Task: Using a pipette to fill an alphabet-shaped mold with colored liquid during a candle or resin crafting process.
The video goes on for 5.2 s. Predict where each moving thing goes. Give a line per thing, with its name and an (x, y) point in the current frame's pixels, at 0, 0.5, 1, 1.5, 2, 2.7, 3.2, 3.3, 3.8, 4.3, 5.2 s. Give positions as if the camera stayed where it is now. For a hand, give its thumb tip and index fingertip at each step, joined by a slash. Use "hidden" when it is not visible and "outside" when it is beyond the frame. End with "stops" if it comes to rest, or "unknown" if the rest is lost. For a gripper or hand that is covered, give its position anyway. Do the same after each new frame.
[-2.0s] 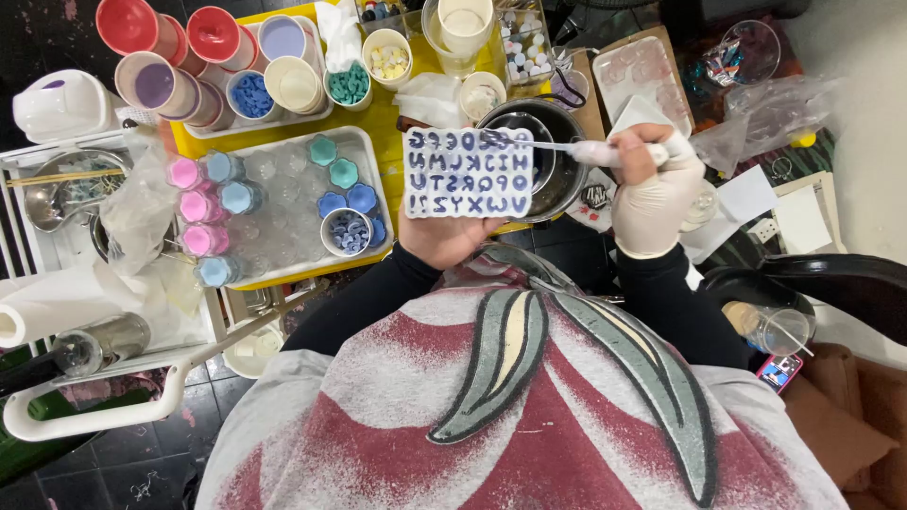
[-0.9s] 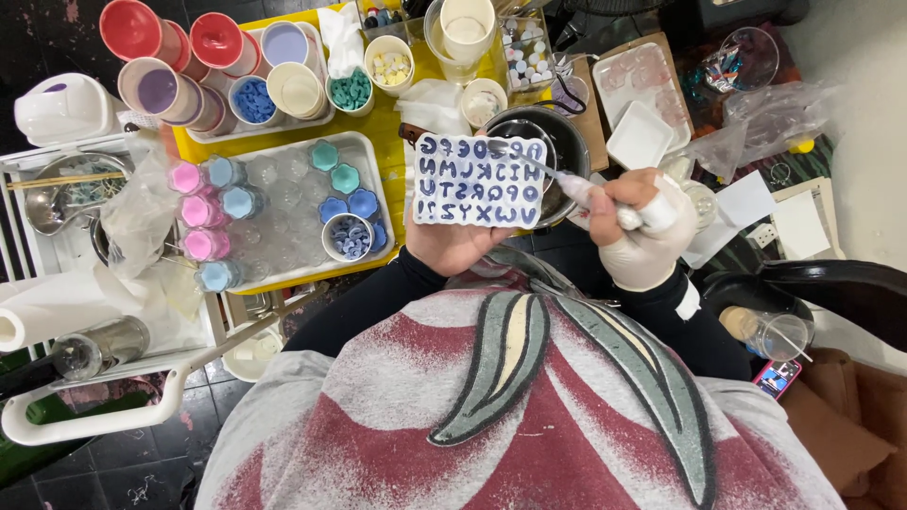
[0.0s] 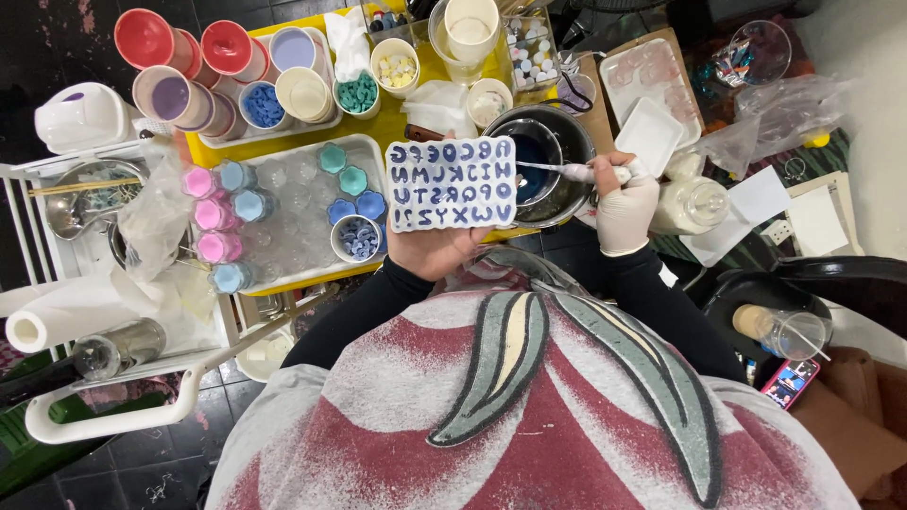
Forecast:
white silicone alphabet mold: (451, 184) (444, 180) (470, 187) (471, 186) (478, 184) (479, 181) (480, 179) (478, 179) (473, 176) (467, 174) (440, 152)
long metal spoon with white-pink handle: (567, 170) (599, 152) (528, 165) (534, 180) (537, 165) (547, 184) (549, 196) (547, 205) (547, 203) (547, 194) (499, 219)
left hand: (402, 170)/(452, 136) (396, 171)/(446, 139) (431, 166)/(478, 142) (434, 171)/(485, 155) (438, 165)/(496, 152) (427, 168)/(482, 140) (427, 170)/(486, 146) (431, 169)/(488, 149) (430, 166)/(485, 149) (417, 168)/(477, 147) (390, 170)/(442, 125)
right hand: (601, 161)/(597, 165) (659, 144)/(652, 148) (560, 157)/(560, 156) (561, 190)/(570, 194) (574, 176)/(575, 171) (594, 183)/(594, 188) (585, 196)/(590, 204) (591, 204)/(594, 208) (595, 206)/(595, 208) (594, 199)/(595, 204) (535, 229)/(539, 210)

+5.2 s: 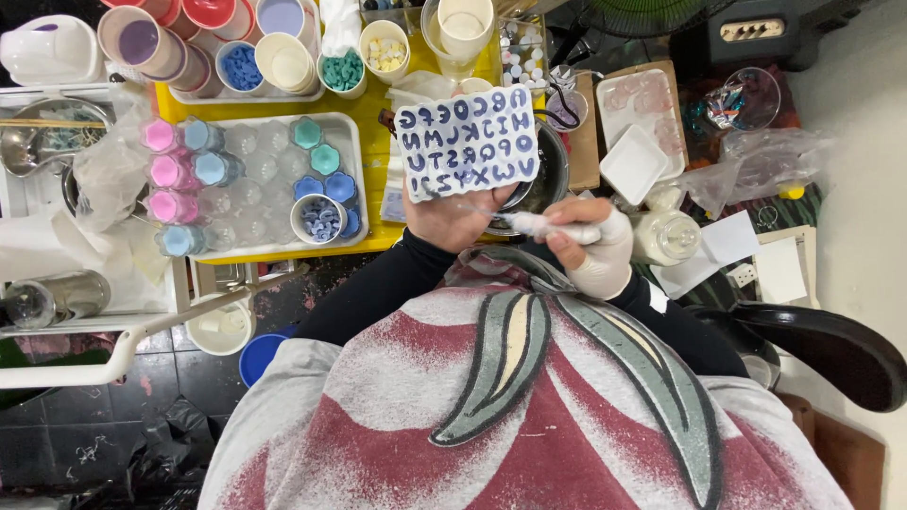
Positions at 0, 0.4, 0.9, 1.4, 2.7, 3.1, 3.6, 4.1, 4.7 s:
white silicone alphabet mold: (466, 143) (466, 139) (454, 137) (459, 141) (478, 165) (477, 168) (480, 174) (486, 177) (487, 178)
long metal spoon with white-pink handle: (516, 221) (505, 220) (536, 208) (551, 206) (572, 225) (586, 229) (591, 220) stops
left hand: (413, 152)/(473, 116) (410, 151)/(473, 119) (395, 137)/(454, 96) (406, 126)/(465, 97) (431, 147)/(487, 124) (425, 147)/(485, 120) (430, 149)/(492, 129) (433, 150)/(499, 131) (434, 149)/(500, 131)
right hand: (551, 238)/(558, 218) (539, 234)/(535, 222) (571, 226)/(569, 215) (588, 225)/(584, 212) (614, 232)/(608, 225) (633, 232)/(629, 227) (639, 218)/(633, 213) (652, 207)/(642, 203) (647, 212)/(637, 209)

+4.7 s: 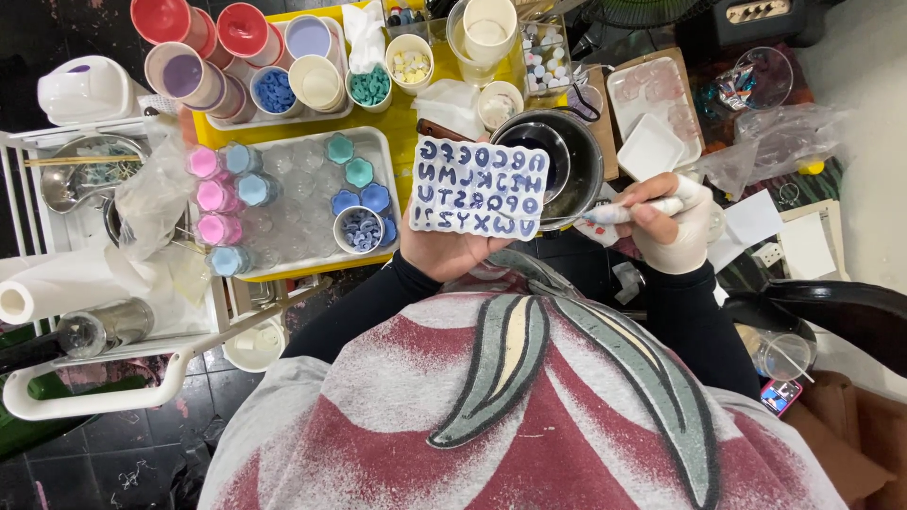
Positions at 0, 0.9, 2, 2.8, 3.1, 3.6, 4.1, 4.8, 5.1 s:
white silicone alphabet mold: (479, 188) (483, 177) (480, 172) (476, 166) (482, 165) (468, 166) (465, 168) (474, 172) (473, 175)
long metal spoon with white-pink handle: (592, 215) (543, 227) (575, 204) (561, 204) (515, 217) (557, 207) (557, 211) (557, 227) (566, 218)
left hand: (423, 165)/(487, 141) (440, 170)/(491, 144) (434, 156)/(486, 121) (427, 157)/(474, 114) (430, 174)/(484, 150) (413, 154)/(462, 112) (409, 153)/(459, 114) (419, 160)/(476, 122) (421, 164)/(476, 126)
right hand: (643, 206)/(634, 203) (573, 244)/(569, 230) (604, 223)/(601, 207) (580, 227)/(579, 207) (536, 249)/(539, 225) (576, 234)/(579, 212) (578, 236)/(579, 216) (575, 254)/(577, 238) (586, 243)/(589, 227)

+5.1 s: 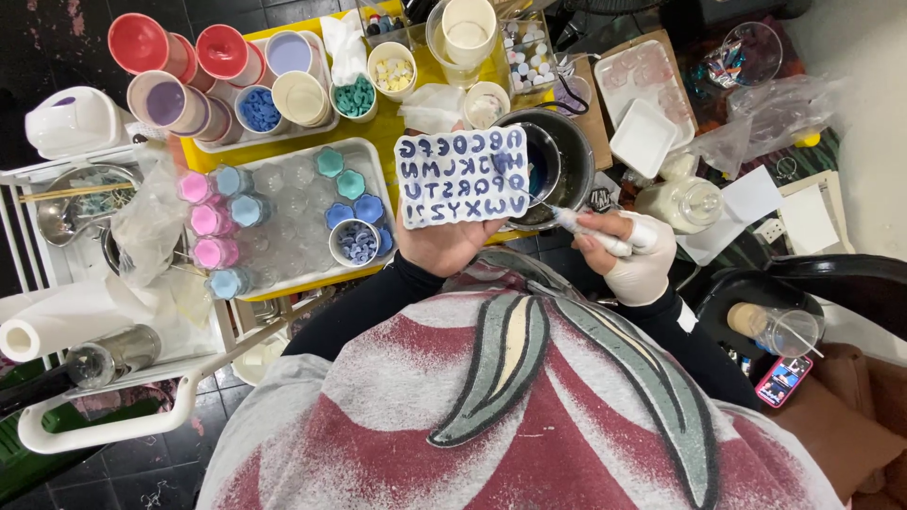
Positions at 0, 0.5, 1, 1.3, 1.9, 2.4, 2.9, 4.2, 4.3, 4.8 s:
white silicone alphabet mold: (462, 177) (462, 181) (464, 184) (461, 183) (444, 183) (443, 185) (436, 183) (451, 184) stops
long metal spoon with white-pink handle: (558, 214) (563, 219) (564, 217) (578, 210) (569, 192) (572, 186) (598, 173) (580, 190) (585, 189) (584, 211)
left hand: (410, 170)/(462, 128) (410, 170)/(465, 134) (417, 169)/(469, 138) (411, 171)/(465, 139) (395, 174)/(444, 141) (397, 177)/(448, 151) (382, 174)/(436, 138) (401, 176)/(454, 143) (403, 174)/(453, 139) (399, 170)/(446, 134)
right hand: (580, 237)/(582, 220) (580, 242)/(584, 227) (573, 244)/(573, 229) (583, 241)/(584, 229) (580, 187)/(579, 185) (582, 201)/(590, 190) (611, 193)/(622, 182) (621, 206)/(625, 195) (629, 202)/(632, 191) (627, 225)/(631, 217)

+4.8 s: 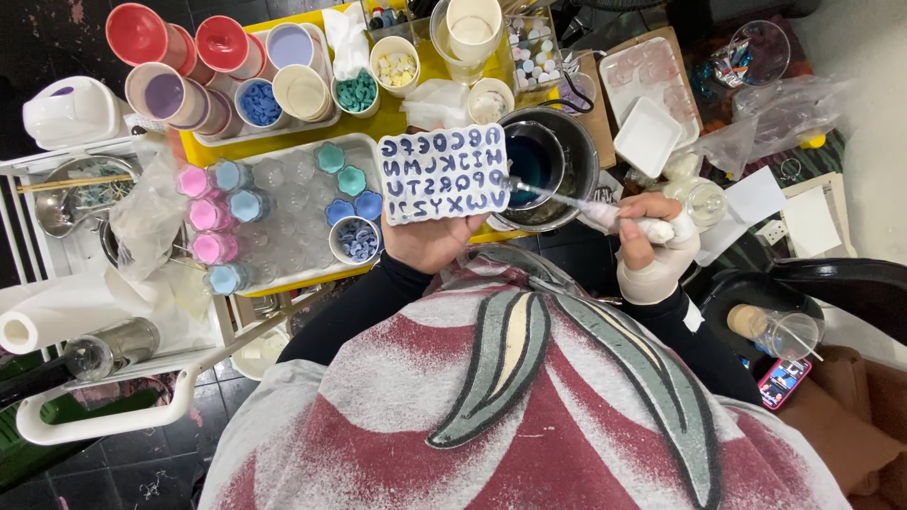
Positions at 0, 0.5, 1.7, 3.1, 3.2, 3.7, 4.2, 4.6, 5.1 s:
white silicone alphabet mold: (444, 174) (443, 172) (469, 177) (474, 182) (474, 182) (447, 180) (441, 177) (444, 173) (467, 182)
long metal spoon with white-pink handle: (584, 207) (583, 206) (512, 184) (533, 182) (541, 178) (588, 169) (579, 170) (611, 160) (541, 171)
left hand: (397, 162)/(445, 127) (395, 162)/(444, 128) (423, 165)/(477, 139) (427, 163)/(477, 139) (430, 163)/(485, 145) (397, 166)/(452, 135) (390, 169)/(442, 131) (395, 166)/(444, 134) (421, 166)/(472, 138)
right hand: (627, 222)/(632, 214) (624, 218)/(628, 210) (538, 209)/(540, 193) (562, 197)/(562, 190) (571, 191)/(569, 182) (613, 171)/(613, 171) (614, 165)/(611, 164) (665, 159)/(658, 158) (585, 173)/(582, 171)

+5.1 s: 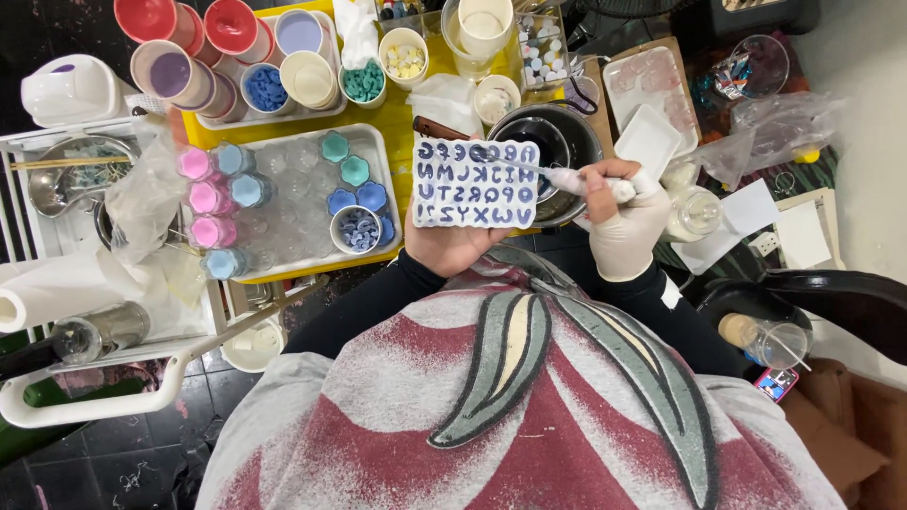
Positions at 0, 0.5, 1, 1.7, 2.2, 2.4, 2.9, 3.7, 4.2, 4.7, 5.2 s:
white silicone alphabet mold: (475, 183) (473, 185) (470, 185) (465, 182) (491, 179) (498, 182) (503, 185) (502, 193) (484, 197) stops
long metal spoon with white-pink handle: (550, 174) (551, 183) (539, 183) (597, 188) (623, 169) (619, 166) (654, 151) (598, 176) (591, 173) (583, 196) (612, 186)
left hand: (429, 166)/(482, 140) (422, 170)/(479, 145) (421, 165)/(476, 143) (417, 159)/(484, 155) (443, 157)/(508, 147) (450, 157)/(509, 138) (457, 168)/(511, 145) (448, 181)/(507, 149) (438, 183)/(488, 151) (435, 181)/(486, 154) (440, 178)/(491, 148)
right hand: (594, 178)/(590, 176) (589, 194)/(587, 195) (570, 191)/(570, 194) (644, 202)/(638, 200) (642, 169)/(645, 170) (658, 160)/(652, 163) (717, 140)/(708, 145) (648, 163)/(643, 169) (633, 177)/(636, 186) (624, 200)/(632, 209) (646, 200)/(655, 206)

